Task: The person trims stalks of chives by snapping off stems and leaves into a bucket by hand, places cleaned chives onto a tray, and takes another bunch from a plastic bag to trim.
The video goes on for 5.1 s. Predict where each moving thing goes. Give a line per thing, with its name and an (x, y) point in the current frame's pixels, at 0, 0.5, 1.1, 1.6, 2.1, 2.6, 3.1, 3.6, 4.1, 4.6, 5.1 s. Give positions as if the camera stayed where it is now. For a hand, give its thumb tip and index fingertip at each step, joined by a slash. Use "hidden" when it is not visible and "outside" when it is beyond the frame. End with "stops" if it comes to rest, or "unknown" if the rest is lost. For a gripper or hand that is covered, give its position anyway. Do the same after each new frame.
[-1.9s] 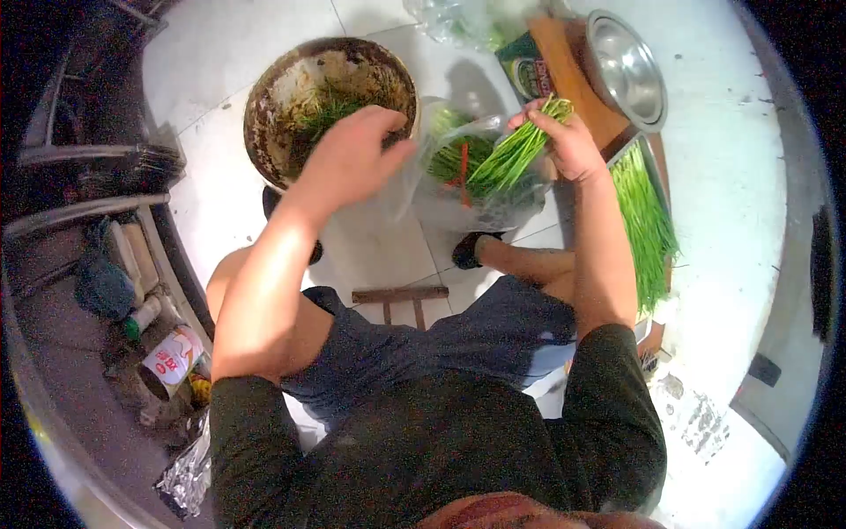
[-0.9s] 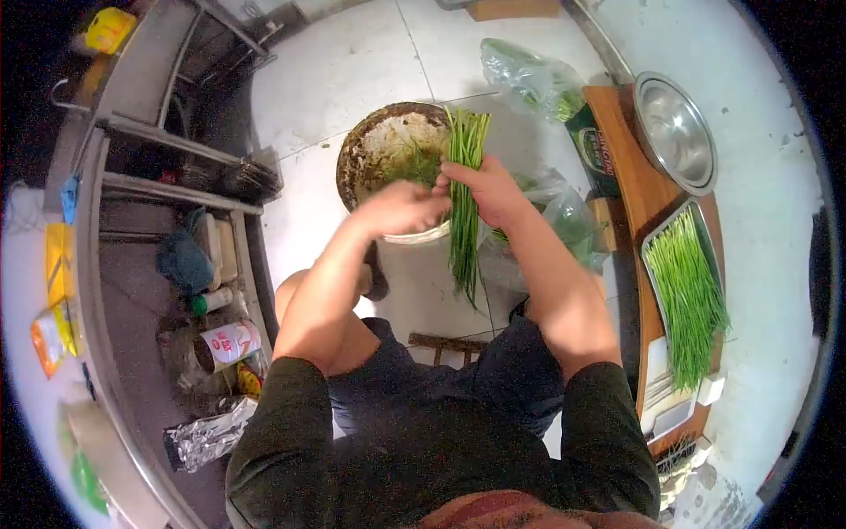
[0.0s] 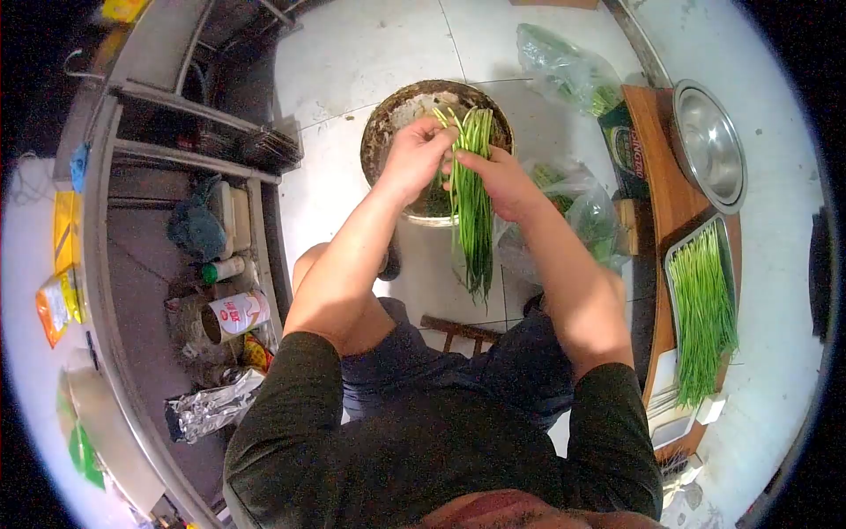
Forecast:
large bunch of green chives: (472, 189) (475, 190) (482, 189) (497, 189) (499, 189) (494, 186) (496, 176) (591, 172) (503, 178) stops
small bunch of trimmed chives: hidden hidden hidden hidden hidden hidden (447, 158) (437, 202) hidden hidden hidden
left hand: (455, 132)/(458, 134) (460, 134)/(462, 133) (447, 126)/(447, 130) (427, 117)/(411, 112) (427, 144)/(422, 145) (461, 127)/(466, 131) (435, 110)/(441, 117) (389, 110)/(407, 98) (459, 135)/(472, 123) (461, 143)/(470, 127) (429, 111)/(427, 111)
right hand: (457, 153)/(449, 155) (460, 155)/(454, 154) (466, 159)/(465, 156) (481, 159)/(481, 157) (483, 158)/(483, 155) (477, 157)/(476, 154) (498, 135)/(492, 128) (596, 121)/(599, 124) (480, 153)/(484, 150) (479, 154)/(488, 146) (480, 164)/(486, 162)

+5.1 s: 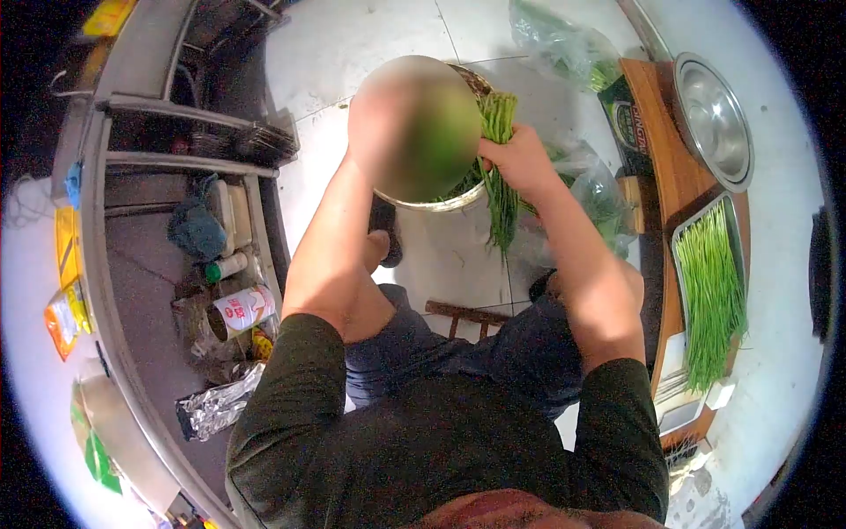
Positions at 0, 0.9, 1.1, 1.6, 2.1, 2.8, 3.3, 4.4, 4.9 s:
large bunch of green chives: (498, 164) (493, 164) (492, 168) (492, 166) (494, 166) (486, 168) (479, 169) (491, 157) (585, 149)
small bunch of trimmed chives: hidden hidden hidden hidden hidden (435, 156) (437, 157) (440, 157) (429, 186)
left hand: (413, 95)/(412, 95) (447, 114)/(450, 126) (432, 99)/(438, 107) (453, 118)/(453, 129) (416, 93)/(407, 103) (443, 101)/(453, 102) (444, 99)/(453, 110) (453, 108)/(461, 117) (406, 110)/(415, 99)
right hand: (470, 146)/(477, 144) (467, 143)/(469, 142) (470, 137)/(468, 137) (468, 138)/(468, 139) (472, 138)/(470, 138) (459, 143)/(460, 136) (464, 130)/(457, 128) (477, 117)/(473, 115) (603, 85)/(603, 93)

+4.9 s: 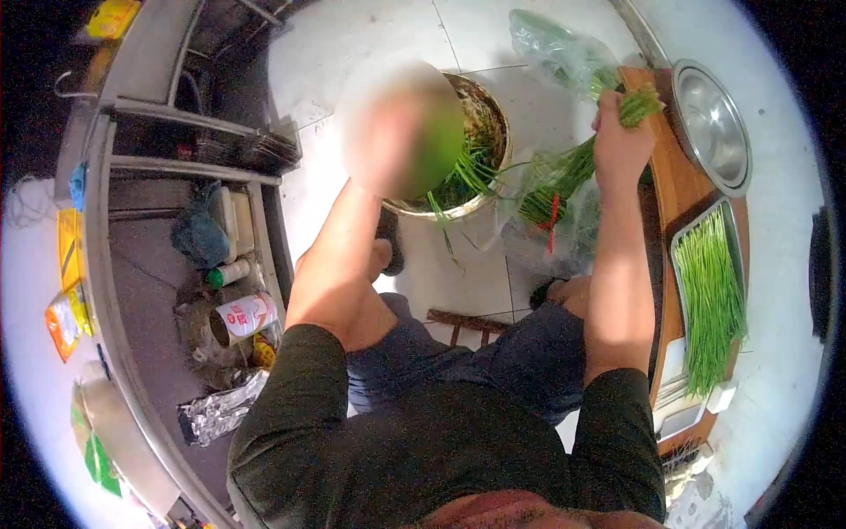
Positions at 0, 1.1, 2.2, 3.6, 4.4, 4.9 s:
large bunch of green chives: (584, 159) (492, 172) (506, 178) stops
small bunch of trimmed chives: (432, 196) (444, 196) (417, 154) hidden (438, 192) (430, 193)
left hand: (409, 120)/(419, 110) (449, 126)/(456, 118) (413, 91)/(418, 87) (446, 128)/(452, 110) (457, 130)/(466, 117) (440, 109)/(446, 116)
right hand: (602, 95)/(602, 102) (465, 142)/(470, 142) (476, 151)/(481, 149) (479, 145)/(481, 135) (477, 141)/(482, 133) (477, 146)/(483, 141)

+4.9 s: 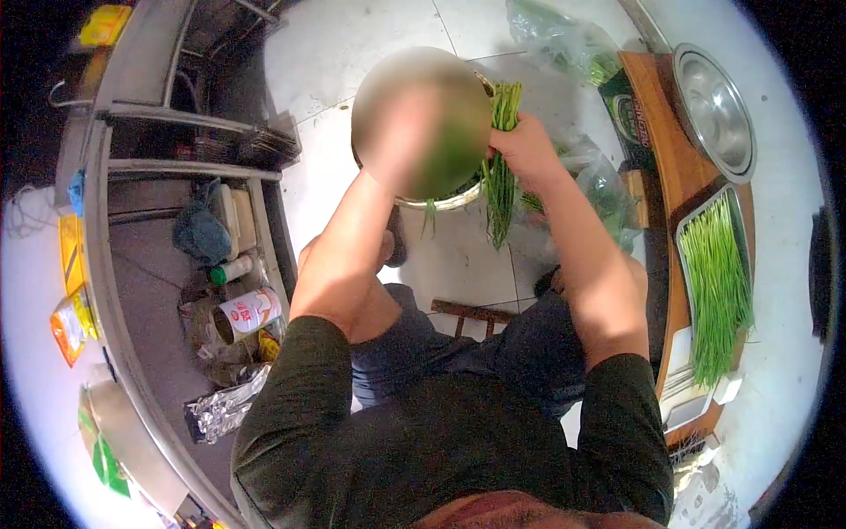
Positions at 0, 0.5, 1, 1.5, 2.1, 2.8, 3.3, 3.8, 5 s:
small bunch of trimmed chives: (427, 183) (423, 181) (442, 180) (447, 174) (443, 176) (428, 164) (407, 159) (432, 163) (450, 174)
left hand: (434, 97)/(441, 104) (448, 99)/(446, 117) (457, 103)/(459, 119) (450, 99)/(456, 102) (458, 110)/(463, 116) (460, 120)/(460, 123) (422, 89)/(420, 96) (461, 117)/(464, 116) (428, 95)/(457, 104)

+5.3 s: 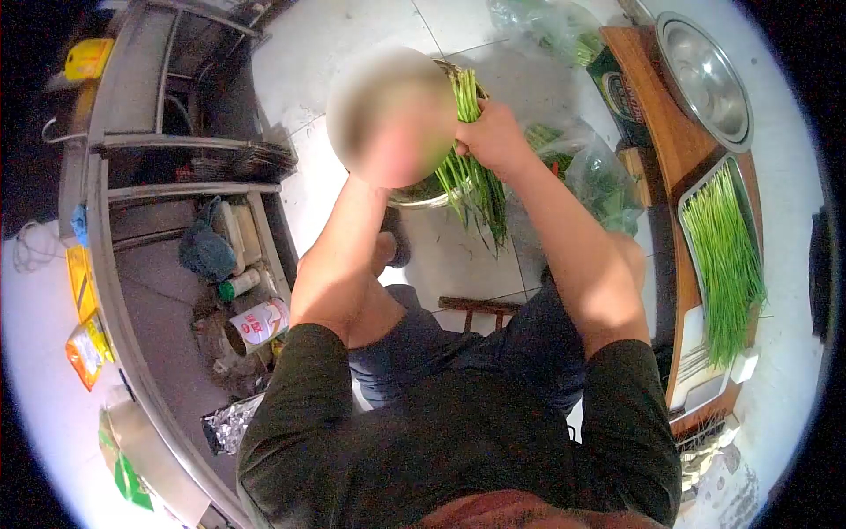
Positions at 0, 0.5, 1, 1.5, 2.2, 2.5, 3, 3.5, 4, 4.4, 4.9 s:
large bunch of green chives: (476, 151) (471, 156) (473, 157) (511, 135) (490, 145) (476, 151) stops
small bunch of trimmed chives: (447, 167) (427, 159) (419, 163) (408, 155) (407, 157) (415, 155) (419, 160) (409, 159) stops
left hand: (420, 100)/(449, 106) (437, 105)/(441, 112) (447, 120)/(450, 124) (426, 105)/(424, 114) (421, 99)/(419, 108) (425, 99)/(418, 112) (444, 111)/(443, 119) (406, 90)/(412, 104) (439, 110)/(447, 118) (433, 106)/(444, 118) (432, 107)/(435, 114)
right hand: (440, 127)/(442, 118) (438, 140)/(441, 127) (439, 139)/(439, 132) (480, 94)/(484, 98) (458, 116)/(462, 117) (440, 136)/(444, 129) (445, 131)/(451, 127) stops

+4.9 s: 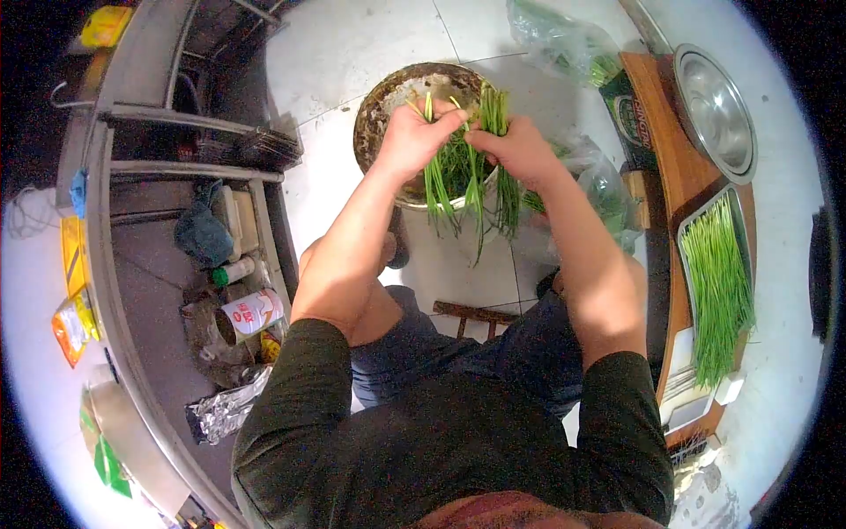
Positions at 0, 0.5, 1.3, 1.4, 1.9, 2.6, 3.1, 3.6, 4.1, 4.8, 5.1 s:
small bunch of trimmed chives: (432, 164) (432, 164) (435, 163) (433, 161) (434, 167) (422, 157) (417, 160) (423, 163) (411, 157) (421, 160) (425, 160)
left hand: (458, 113)/(460, 120) (451, 108)/(452, 115) (441, 101)/(454, 112) (437, 100)/(452, 109) (465, 120)/(468, 124) (423, 92)/(421, 94) (453, 109)/(454, 107) (452, 112)/(457, 119) (430, 95)/(430, 103) (462, 115)/(460, 123) (452, 105)/(455, 115)
right hand: (470, 137)/(475, 137) (467, 142)/(474, 140) (468, 143)/(469, 142) (466, 142)/(467, 141) (464, 151)/(463, 151) (473, 130)/(475, 126) (471, 126)/(471, 130) (467, 127)/(466, 127) (469, 135)/(476, 134) (467, 133)/(466, 134) (463, 140)/(465, 134)

